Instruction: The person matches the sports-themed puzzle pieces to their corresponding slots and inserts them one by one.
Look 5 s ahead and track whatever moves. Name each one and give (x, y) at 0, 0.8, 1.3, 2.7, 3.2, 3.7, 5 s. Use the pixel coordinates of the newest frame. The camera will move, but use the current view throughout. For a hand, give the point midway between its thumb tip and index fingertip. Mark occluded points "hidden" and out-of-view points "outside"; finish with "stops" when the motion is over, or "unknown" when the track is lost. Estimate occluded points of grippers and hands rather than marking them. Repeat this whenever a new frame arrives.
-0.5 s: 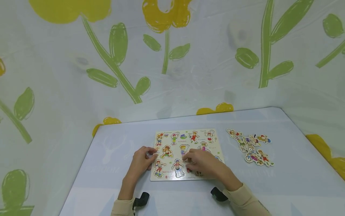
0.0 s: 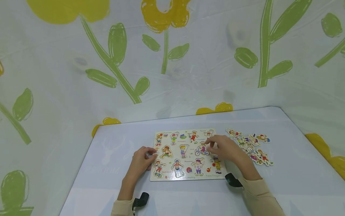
green-clad racket player puzzle piece: (242, 142) (242, 141) (242, 143) (232, 142) (227, 142) (213, 142) (174, 139)
right hand: (206, 148) (236, 142) (240, 144) (231, 147) (225, 145) (211, 145) (171, 140)

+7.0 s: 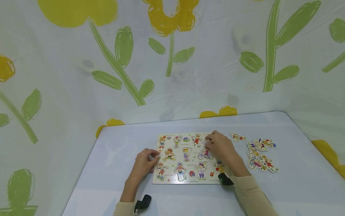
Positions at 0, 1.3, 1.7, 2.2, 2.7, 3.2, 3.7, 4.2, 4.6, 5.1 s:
purple baseball player puzzle piece: (259, 145) (259, 145) (258, 144) (260, 145) (260, 145) (260, 145) (259, 145) (240, 146) (224, 150) (199, 152)
right hand: (205, 143) (253, 144) (260, 145) (262, 147) (261, 147) (262, 147) (261, 145) (241, 146) (224, 149) (198, 152)

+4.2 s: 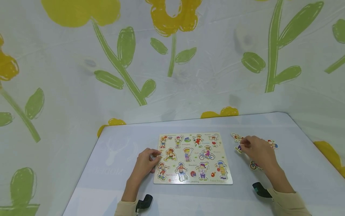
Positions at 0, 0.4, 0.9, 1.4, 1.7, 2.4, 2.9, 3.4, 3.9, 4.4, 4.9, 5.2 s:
purple baseball player puzzle piece: (241, 146) (225, 150) (200, 152) (190, 154) (195, 153) (203, 157) (203, 171) stops
right hand: (242, 147) (225, 150) (199, 153) (189, 154) (194, 154) (201, 157) (200, 170) (200, 173) (200, 173) (218, 158) (242, 149) (253, 153)

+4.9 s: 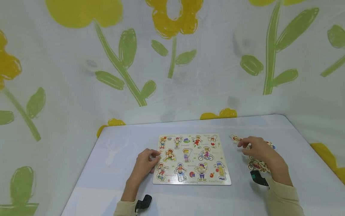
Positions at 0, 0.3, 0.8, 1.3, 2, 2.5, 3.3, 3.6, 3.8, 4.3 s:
golfer puzzle piece: (252, 151) (252, 151) (253, 151) (251, 150) (250, 150) (237, 147) (201, 153) (193, 154) (188, 155) (187, 155)
right hand: (240, 150) (251, 154) (251, 152) (251, 149) (248, 151) (236, 149) (199, 154) (191, 155) (187, 154) (184, 155)

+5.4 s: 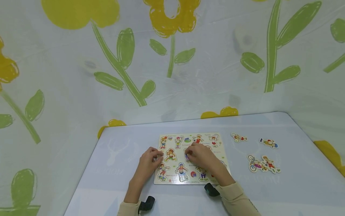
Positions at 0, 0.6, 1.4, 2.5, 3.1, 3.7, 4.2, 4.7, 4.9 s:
red soccer player puzzle piece: (270, 164) (270, 164) (270, 164) (270, 164) (270, 164) (269, 164) (269, 163) (251, 158) (244, 158)
right hand: (185, 156) (185, 157) (194, 152) (266, 162) (267, 164) (267, 164) (266, 163) (250, 157) (242, 157)

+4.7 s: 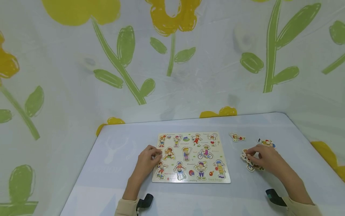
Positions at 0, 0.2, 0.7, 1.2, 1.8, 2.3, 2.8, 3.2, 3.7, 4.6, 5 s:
red soccer player puzzle piece: (249, 158) (242, 157) (220, 149) (200, 143) (197, 141) stops
right hand: (247, 157) (240, 156) (220, 148) (200, 142) (195, 140) (195, 140) (196, 140) (199, 143) (218, 150) (251, 165) (252, 165)

